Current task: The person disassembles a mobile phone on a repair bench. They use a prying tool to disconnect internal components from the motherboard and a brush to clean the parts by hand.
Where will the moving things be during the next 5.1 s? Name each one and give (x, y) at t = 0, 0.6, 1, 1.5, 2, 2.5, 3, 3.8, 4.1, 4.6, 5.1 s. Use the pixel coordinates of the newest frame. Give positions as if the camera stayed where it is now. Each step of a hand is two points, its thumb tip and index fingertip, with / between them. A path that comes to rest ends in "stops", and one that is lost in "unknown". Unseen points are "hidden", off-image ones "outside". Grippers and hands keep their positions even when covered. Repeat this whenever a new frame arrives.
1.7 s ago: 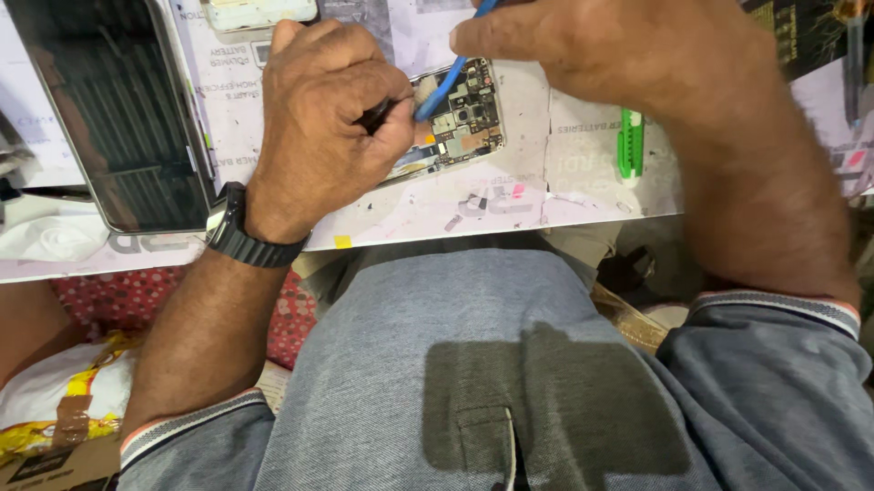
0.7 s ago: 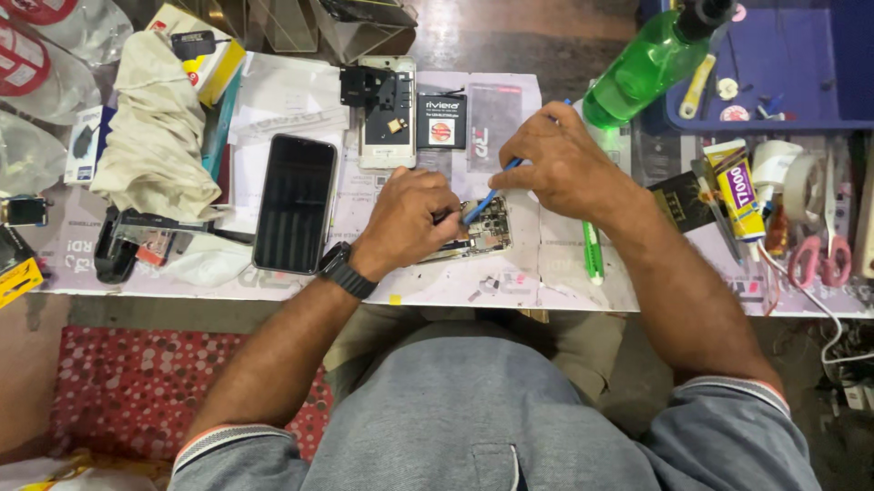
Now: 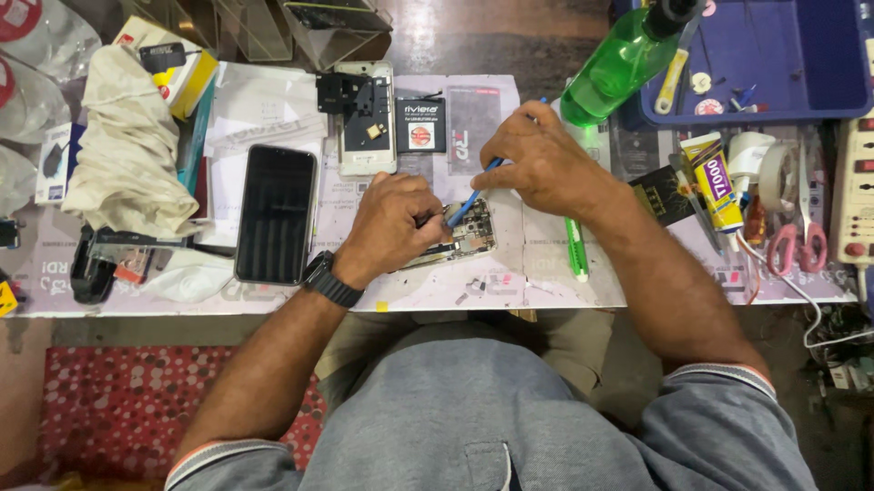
blue cleaning brush: (493, 165) (489, 171) (478, 191) (494, 177) (516, 179) (526, 220) (601, 208) (564, 260) (541, 300) (534, 295) (532, 290)
green utility knife: (575, 245) (575, 245) (575, 245) (575, 245) (575, 245) (575, 245) (575, 245) (504, 223) (487, 264) (481, 262) (478, 262)
opened phone with exposed motherboard: (440, 235) (437, 233) (430, 251) (429, 237) (449, 222) (448, 226) (439, 223) stops
left hand: (444, 225)/(434, 224) (445, 223)/(436, 222) (429, 235)/(423, 240) (434, 231)/(429, 216) (448, 254)/(456, 194) (443, 234)/(447, 224) (434, 229)/(444, 218) (431, 225)/(437, 217) (427, 229)/(440, 210) (434, 239)/(443, 220) (445, 239)/(448, 215)
right hand: (501, 181)/(478, 192) (493, 179)/(476, 191) (499, 192)/(478, 199) (519, 178)/(495, 179) (529, 183)/(504, 172) (534, 229)/(521, 208) (587, 217)/(587, 197) (549, 264)/(542, 254) (508, 303)/(507, 280) (509, 299)/(507, 271) (509, 297)/(504, 273)

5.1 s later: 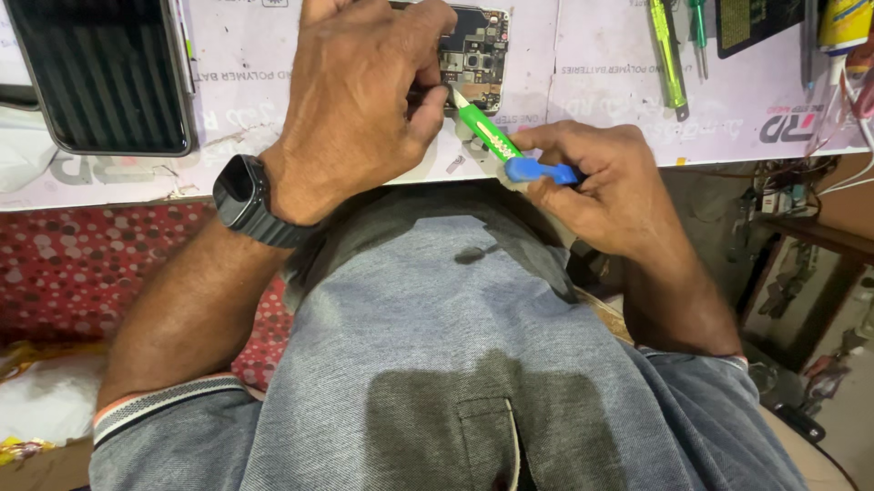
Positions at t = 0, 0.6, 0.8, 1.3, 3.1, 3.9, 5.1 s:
blue cleaning brush: (560, 173) (556, 167) (558, 165) (643, 66) (498, 25) (502, 10) outside
green utility knife: (494, 139) (490, 139) (490, 139) (613, 17) (649, 81) stops
opened phone with exposed motherboard: (421, 59) (419, 58) (421, 58) (450, 58) (424, 62) (423, 61) (414, 66)
left hand: (433, 84)/(445, 37) (424, 91)/(439, 28) (421, 89)/(442, 31) (453, 92)/(467, 52) (412, 89)/(426, 58) (412, 89)/(425, 53) (406, 86)/(415, 55)
right hand: (524, 182)/(520, 142) (521, 178)/(517, 140) (517, 180)/(517, 149) (632, 69)/(654, 23) (543, 13)/outside (541, 8)/outside (555, 6)/outside

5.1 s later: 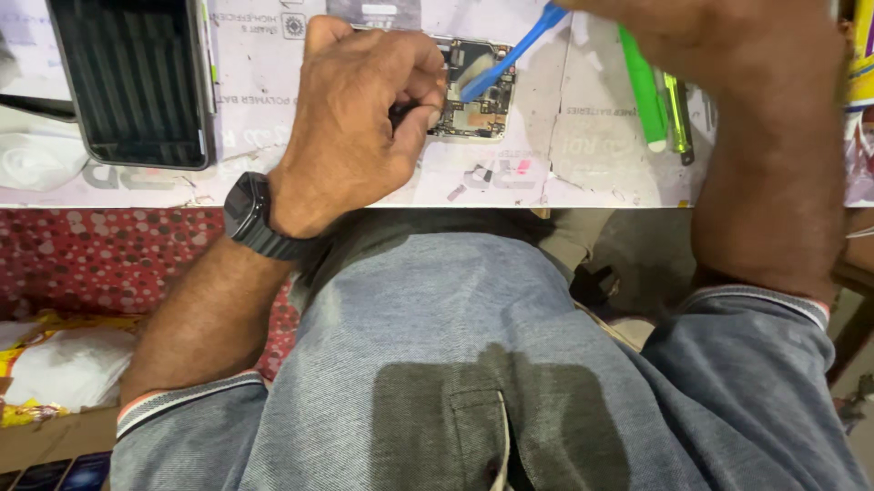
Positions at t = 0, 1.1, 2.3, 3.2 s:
blue cleaning brush: (546, 20) (521, 43) hidden (599, 69)
left hand: (421, 104)/(429, 76) (419, 102)/(429, 75) (437, 125)/(441, 88) (433, 119)/(389, 52)
right hand: (564, 36)/(567, 7) (551, 26)/(544, 8) unknown

